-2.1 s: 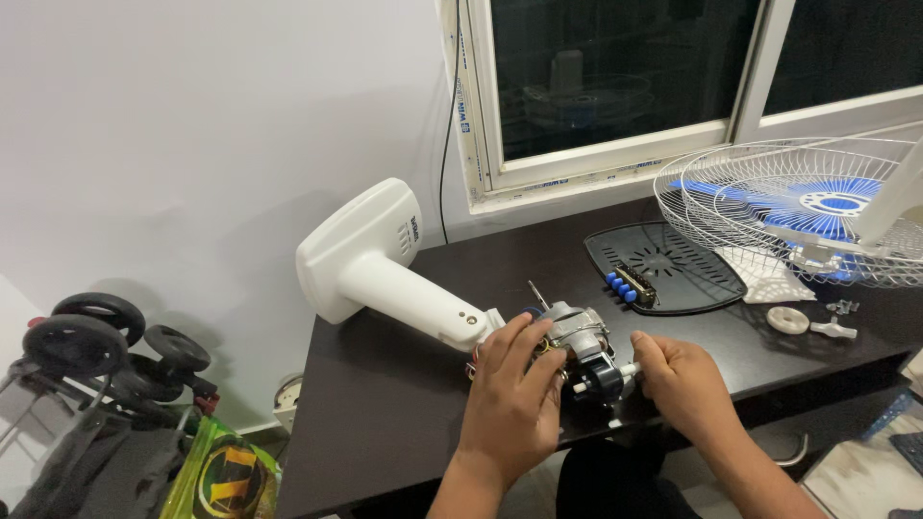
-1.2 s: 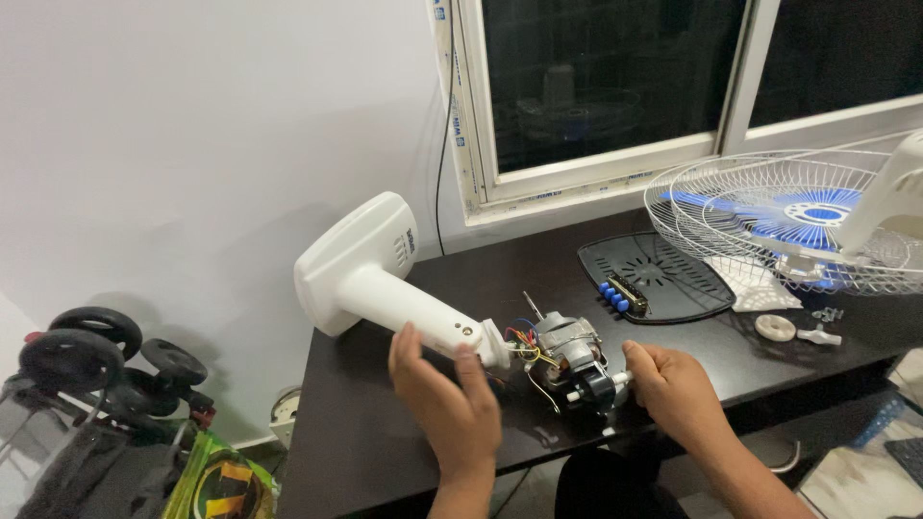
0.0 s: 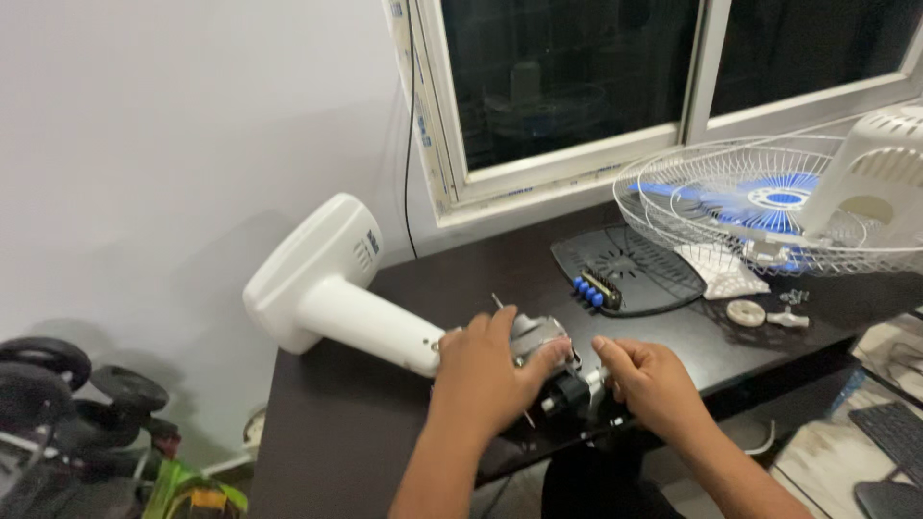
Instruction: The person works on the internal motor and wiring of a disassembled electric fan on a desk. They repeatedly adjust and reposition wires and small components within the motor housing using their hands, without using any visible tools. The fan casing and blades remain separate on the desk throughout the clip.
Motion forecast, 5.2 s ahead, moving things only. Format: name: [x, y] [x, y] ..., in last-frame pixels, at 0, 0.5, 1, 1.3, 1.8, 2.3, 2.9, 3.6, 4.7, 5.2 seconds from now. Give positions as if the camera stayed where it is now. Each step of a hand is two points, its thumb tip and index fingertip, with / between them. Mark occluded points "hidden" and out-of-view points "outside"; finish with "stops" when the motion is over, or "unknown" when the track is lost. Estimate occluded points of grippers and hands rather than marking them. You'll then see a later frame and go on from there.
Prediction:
white fan stand with exposed motor: [382, 329] [386, 318] [375, 329] [375, 335] [373, 337] [365, 338] stops
small thin metal spanner: hidden hidden [558, 330] [557, 329] [647, 308] [606, 339] [586, 367] [589, 367] [579, 352] [576, 350]
left hand: [562, 348]/[508, 315] [556, 311]/[532, 313] [538, 314]/[521, 316] [537, 315]/[522, 319] [528, 319]/[518, 316] stops
right hand: [598, 343]/[611, 383] [593, 352]/[594, 373] [568, 339]/[578, 352] [564, 339]/[575, 352] [635, 330]/[622, 308] [603, 362]/[621, 285] [599, 377]/[591, 368] [615, 379]/[595, 372] [592, 355]/[588, 362] [584, 360]/[585, 373]

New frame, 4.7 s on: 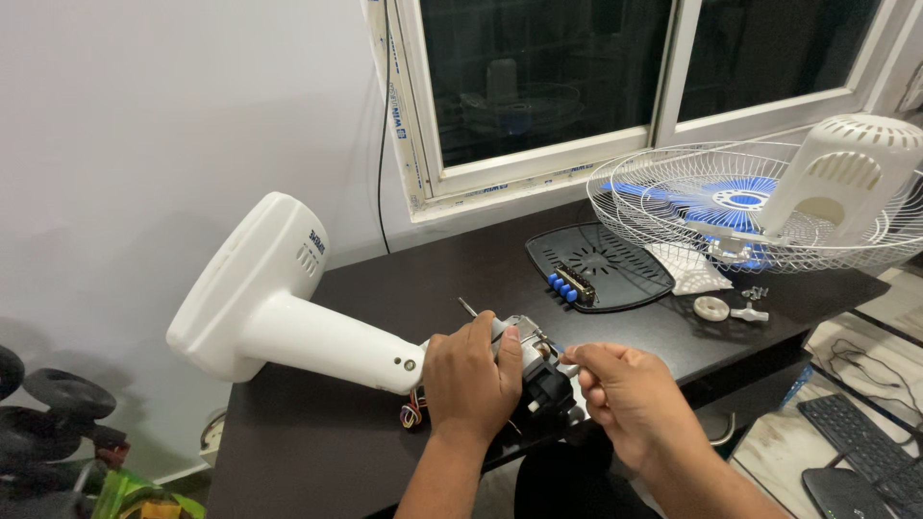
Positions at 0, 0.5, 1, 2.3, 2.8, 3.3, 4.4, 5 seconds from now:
small thin metal spanner: [560, 352] [557, 350] [583, 348] [560, 352] stops

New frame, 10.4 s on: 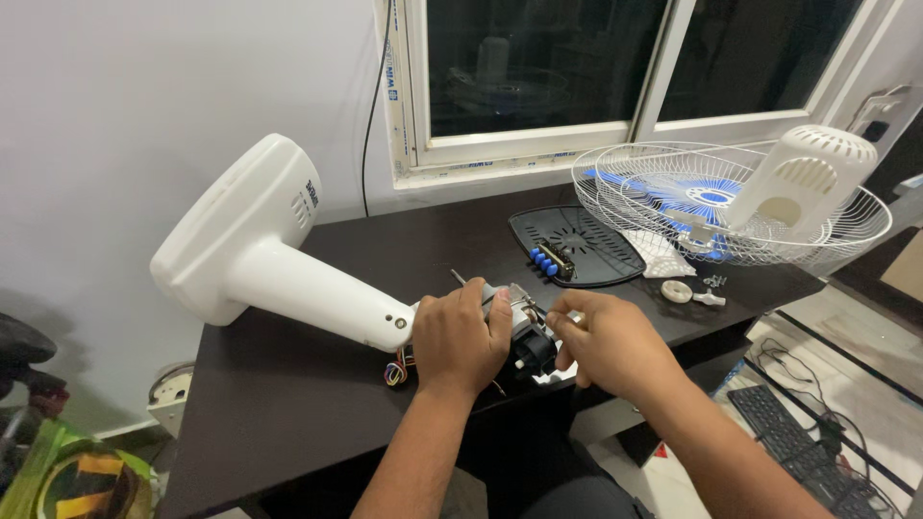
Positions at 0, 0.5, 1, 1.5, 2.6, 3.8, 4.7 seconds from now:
small thin metal spanner: [562, 317] [558, 321] [558, 322] [560, 326] [541, 316] [542, 319] [544, 324]
right hand: [546, 320]/[553, 331] [559, 324]/[554, 329] [555, 330]/[560, 324] [551, 326]/[560, 331] [550, 326]/[561, 330] [576, 344]/[562, 322] [555, 315]/[555, 331]

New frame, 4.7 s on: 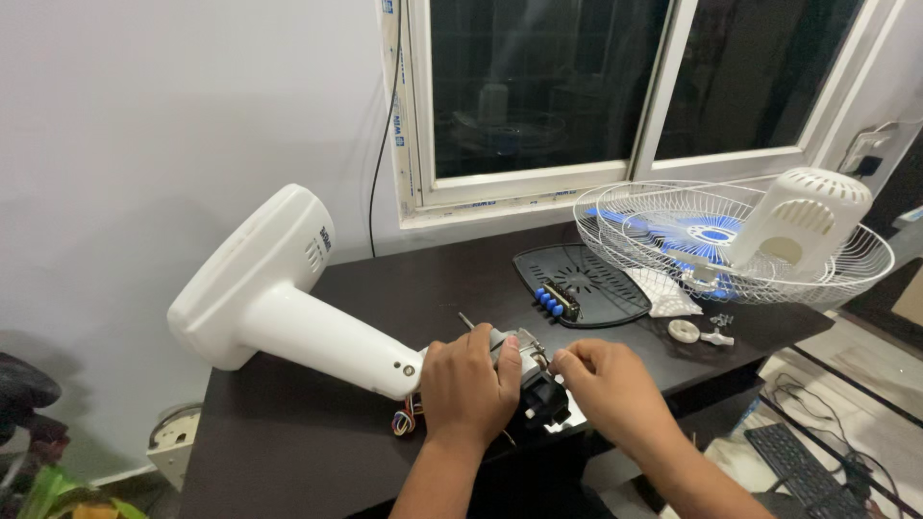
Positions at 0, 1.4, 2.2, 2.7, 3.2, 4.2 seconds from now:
small thin metal spanner: [549, 365] [543, 359] [574, 379] [574, 390] stops
right hand: [559, 356]/[560, 372] [549, 366]/[554, 361] [553, 353]/[545, 370] [548, 364]/[550, 377] [545, 367]/[560, 387] [547, 372]/[572, 393]

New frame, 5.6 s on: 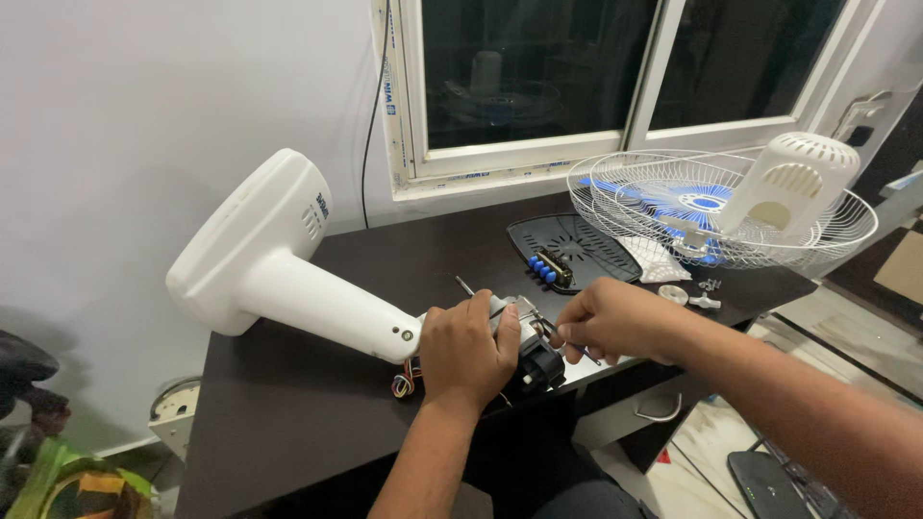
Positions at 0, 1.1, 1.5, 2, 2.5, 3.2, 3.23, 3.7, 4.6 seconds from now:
small thin metal spanner: [574, 345] [566, 338] [547, 326] [547, 321] [546, 320] [545, 321] [545, 321] [544, 321] [549, 330]
right hand: [560, 336]/[558, 349] [561, 334]/[575, 354] [556, 335]/[565, 341] [557, 332]/[551, 323] [551, 329]/[558, 336] [567, 338]/[565, 324] [565, 337]/[567, 325] [547, 325]/[555, 324] [565, 317]/[548, 331]

